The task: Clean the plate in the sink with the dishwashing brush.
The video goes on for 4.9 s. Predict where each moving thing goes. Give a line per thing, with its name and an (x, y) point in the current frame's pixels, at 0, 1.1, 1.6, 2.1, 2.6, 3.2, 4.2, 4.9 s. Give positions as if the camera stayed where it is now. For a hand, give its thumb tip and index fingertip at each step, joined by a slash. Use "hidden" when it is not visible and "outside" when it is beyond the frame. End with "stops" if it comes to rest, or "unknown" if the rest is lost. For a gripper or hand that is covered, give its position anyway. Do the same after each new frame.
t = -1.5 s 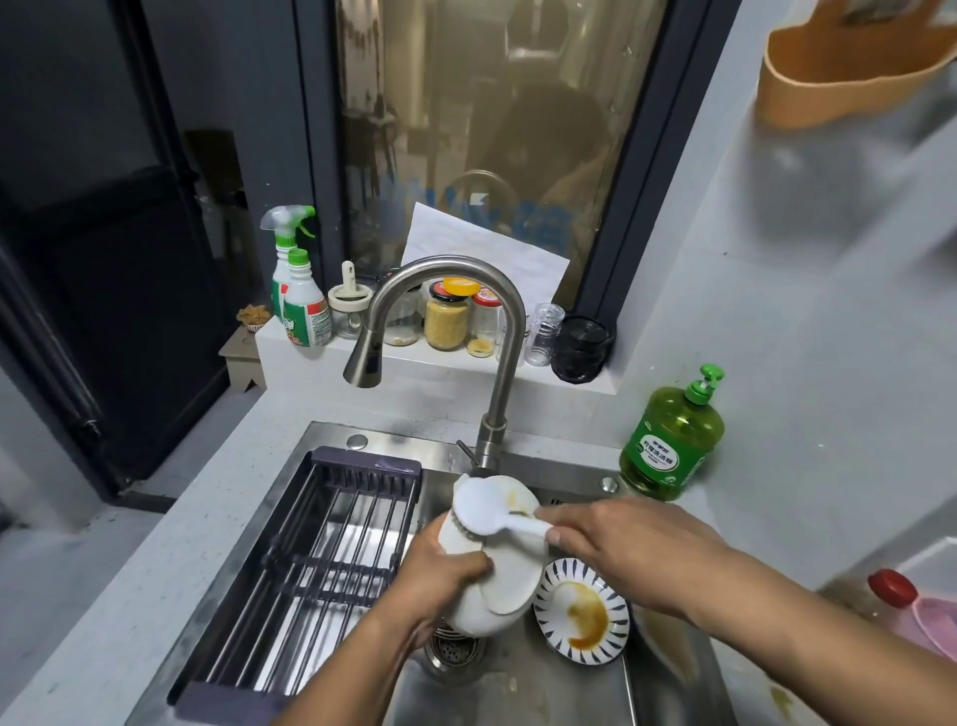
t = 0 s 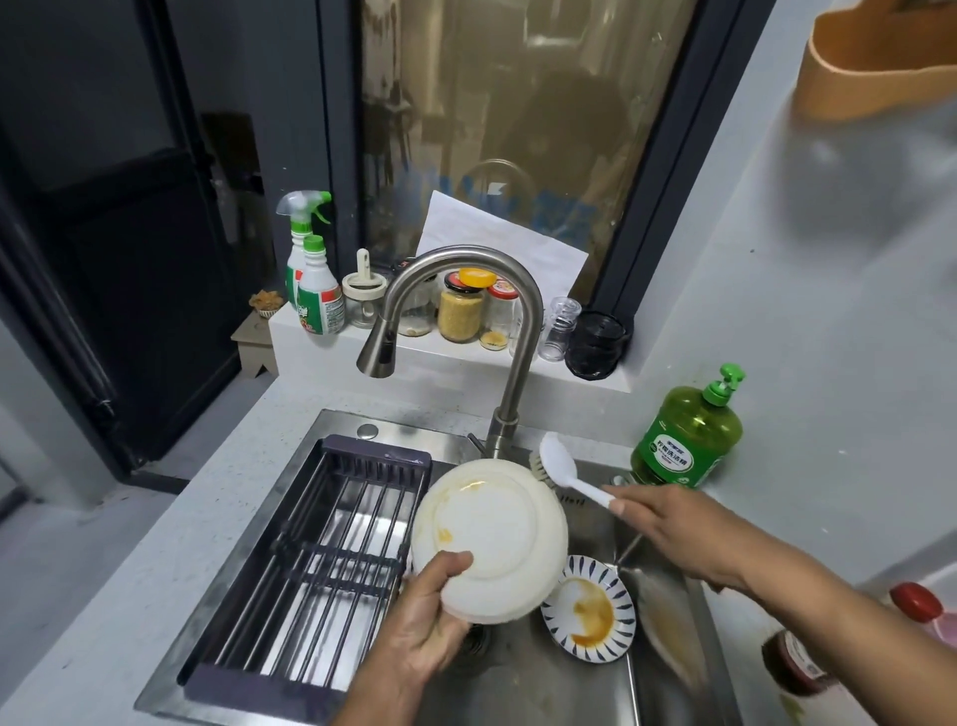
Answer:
white dish brush with black grip: (595, 494) (544, 495) (570, 526) (614, 506) (588, 526) (557, 538) (601, 590) (620, 575)
white plate with blue striped rim: (489, 539) (508, 554) (482, 519) (490, 523) (496, 537) (506, 551) (474, 554) (477, 550)
left hand: (488, 573)/(489, 536) (504, 558)/(500, 519) (472, 531)/(477, 521) (475, 540)/(475, 523) (488, 530)/(484, 523) (493, 551)/(486, 524) (477, 617)/(509, 565) (528, 581)/(518, 544)
right hand: (608, 500)/(596, 485) (564, 499)/(541, 471) (588, 536)/(566, 504) (632, 516)/(611, 485) (607, 538)/(582, 501) (569, 543)/(556, 532) (609, 597)/(592, 585) (617, 587)/(606, 587)

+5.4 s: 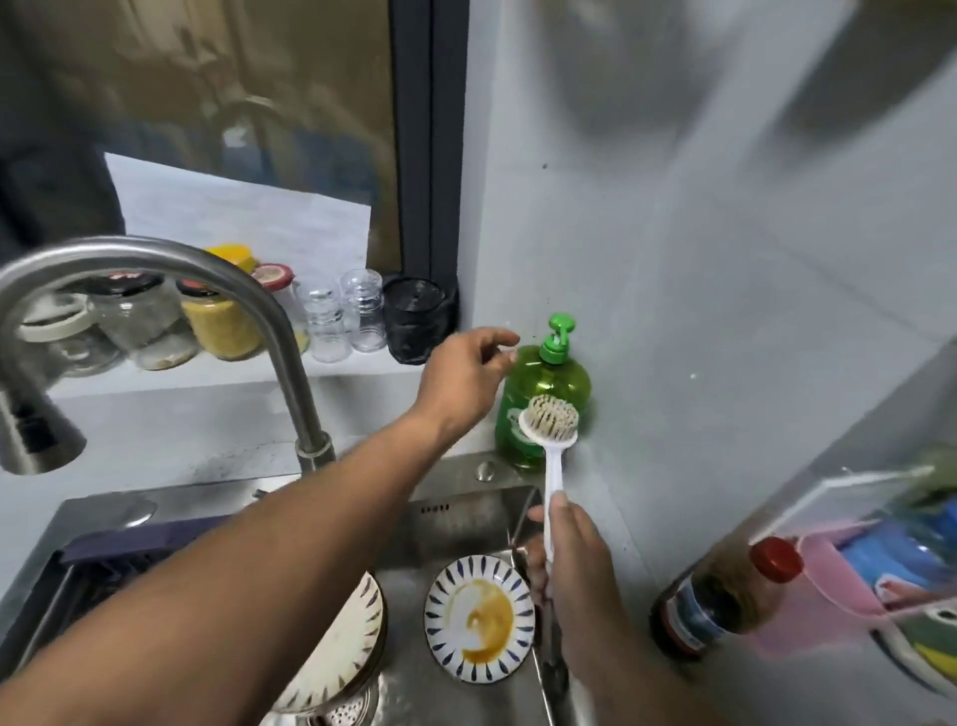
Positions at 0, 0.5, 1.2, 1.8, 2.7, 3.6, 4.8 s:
white dish brush with black grip: (553, 486) (562, 422) (569, 419) (506, 523) (507, 631) (352, 708) outside
white plate with blue striped rim: (478, 618) (478, 618) (478, 618) (478, 618) (484, 616) (360, 643) (326, 669)
left hand: (516, 348)/(517, 336) (522, 341)/(584, 313) (506, 344)/(570, 297) (446, 607)/(453, 614) (452, 612)/(446, 603) (260, 601)/(316, 606) (184, 685)/(251, 653)
right hand: (555, 497)/(523, 520) (565, 433)/(539, 458) (574, 432)/(547, 456) (502, 539)/(498, 568) (504, 645)/(502, 652) (401, 709)/(352, 663) outside

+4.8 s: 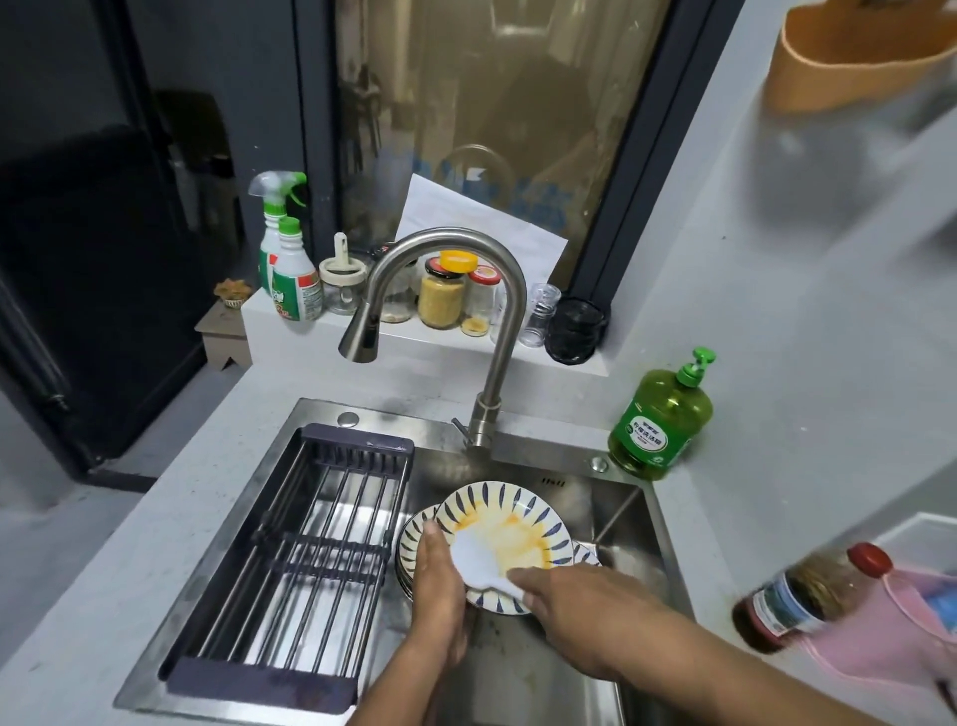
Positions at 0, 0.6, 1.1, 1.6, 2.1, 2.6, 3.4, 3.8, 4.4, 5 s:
white dish brush with black grip: (510, 587) (523, 514) (504, 569) (523, 547) (558, 511) (556, 518) (547, 491) (542, 531) (526, 577) (540, 497)
white plate with blue striped rim: (504, 545) (516, 571) (510, 539) (492, 536) (478, 538) (497, 560) (471, 544) (437, 526) (441, 534) (467, 540)
left hand: (431, 515)/(450, 522) (447, 506)/(470, 516) (419, 510)/(474, 534) (431, 505)/(434, 501) (407, 515)/(428, 522) (509, 614)/(504, 552) (469, 561)/(459, 520) (433, 526)/(433, 515) (442, 531)/(448, 528) (472, 565)/(482, 535)
right hand: (526, 593)/(506, 583) (574, 509)/(516, 487) (516, 567)/(496, 557) (541, 550)/(516, 532) (545, 512)/(547, 522) (545, 558)/(527, 568) (553, 493)/(541, 476) (553, 534)/(536, 512) (542, 594)/(521, 552) (496, 535)/(511, 499)

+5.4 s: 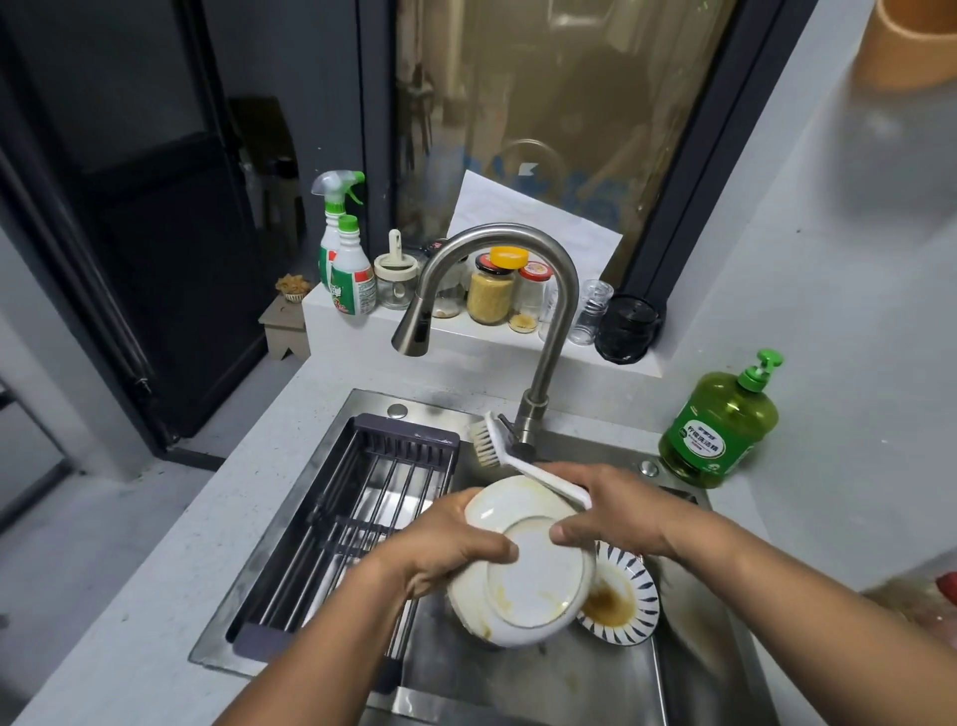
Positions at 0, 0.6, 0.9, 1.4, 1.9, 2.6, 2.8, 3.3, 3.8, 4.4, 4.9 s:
white dish brush with black grip: (559, 484) (577, 513) (555, 555) (576, 503) (546, 547) (605, 527) (623, 545) (629, 587) (650, 604) (642, 588) (657, 600)
white plate with blue striped rim: (522, 561) (470, 530) (465, 535) (494, 541) (495, 542) (502, 538) (519, 509) (489, 539) (489, 538) (472, 531) (472, 531)
white plate with blue striped rim: (616, 596) (616, 596) (616, 596) (616, 596) (616, 596) (616, 596) (616, 596) (616, 596) (616, 596) (610, 588) (625, 575)
left hand: (513, 560)/(515, 512) (460, 533)/(466, 523) (454, 536)/(462, 528) (485, 532)/(491, 523) (478, 534)/(481, 518) (509, 536)/(495, 518) (527, 533)/(532, 511) (496, 574)/(532, 539) (533, 576)/(535, 559) (582, 590)/(579, 580) (582, 536)/(589, 545)
right hand: (551, 529)/(528, 468) (587, 516)/(566, 491) (574, 565)/(540, 527) (592, 513)/(566, 477) (559, 550)/(541, 528) (613, 531)/(601, 513) (636, 553)/(619, 534) (638, 592)/(627, 579) (654, 610)/(647, 603) (645, 590)/(634, 592) (665, 601)/(645, 583)

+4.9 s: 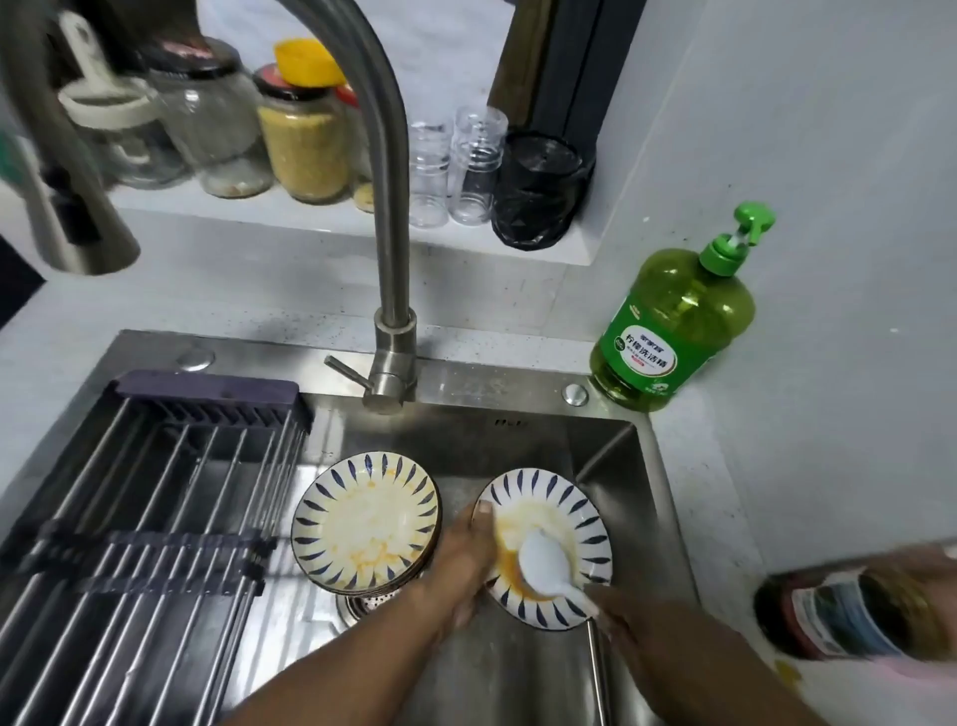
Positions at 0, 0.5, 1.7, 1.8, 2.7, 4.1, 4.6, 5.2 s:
white dish brush with black grip: (580, 600) (464, 696) (366, 664) outside outside (509, 533) (329, 651) (462, 584)
white plate with blue striped rim: (543, 546) (457, 604) (394, 637) (382, 618) (366, 627) (409, 584) (335, 622) (290, 586)
left hand: (487, 500)/(500, 505) (344, 507)/(405, 529) (224, 577)/(316, 558) (201, 578)/(300, 574) (217, 586)/(291, 557) outside/(396, 619) (325, 656)/(309, 576) (238, 640)/(273, 553)
right hand: (590, 604)/(565, 572) (492, 716)/(465, 656) (385, 696)/(362, 631) outside/(337, 715) outside (470, 594)/(461, 599) (335, 680)/(339, 578) (471, 599)/(480, 569)

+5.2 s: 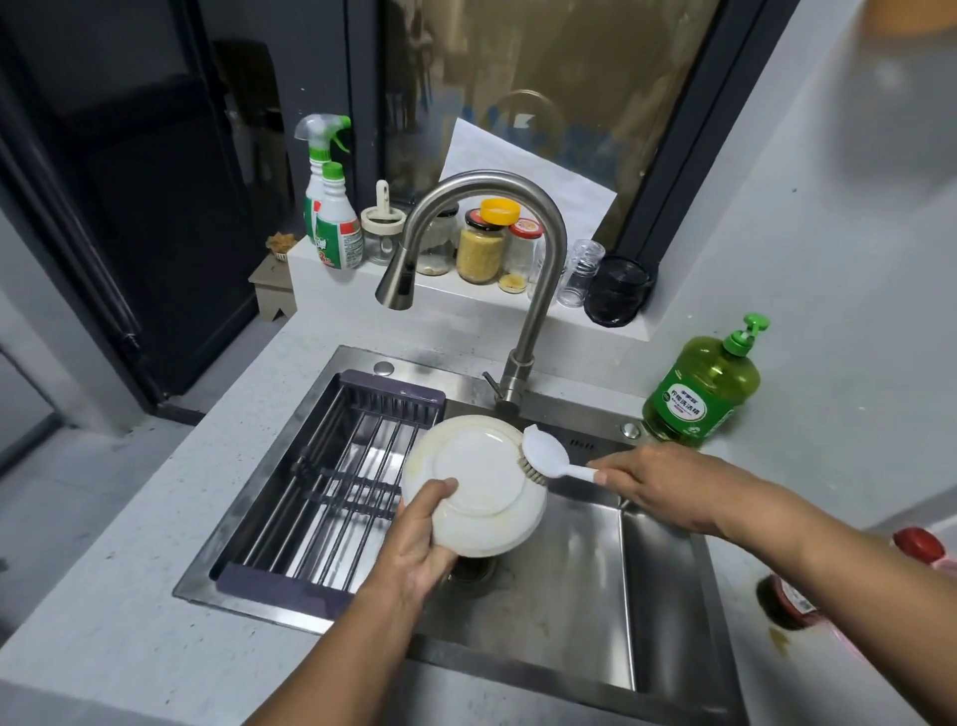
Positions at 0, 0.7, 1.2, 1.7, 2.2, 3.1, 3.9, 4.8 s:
white dish brush with black grip: (583, 473) (549, 520) (570, 444) (571, 423) (561, 421) (569, 491) (532, 492) (556, 479)
white plate with blue striped rim: (474, 485) (461, 478) (494, 476) (513, 479) (499, 489) (461, 470) (486, 484) (478, 474)
left hand: (470, 487)/(461, 470) (455, 479)/(463, 472) (498, 497)/(507, 468) (498, 485)/(487, 450) (499, 489)/(489, 457) (450, 472)/(454, 467) (466, 472)/(473, 461) (499, 499)/(522, 477)
right hand: (592, 471)/(589, 474) (559, 528)/(539, 493) (531, 456)/(546, 458) (542, 465)/(534, 415) (570, 425)/(549, 403) (584, 498)/(558, 472) (544, 492)/(524, 478) (556, 485)/(550, 484)

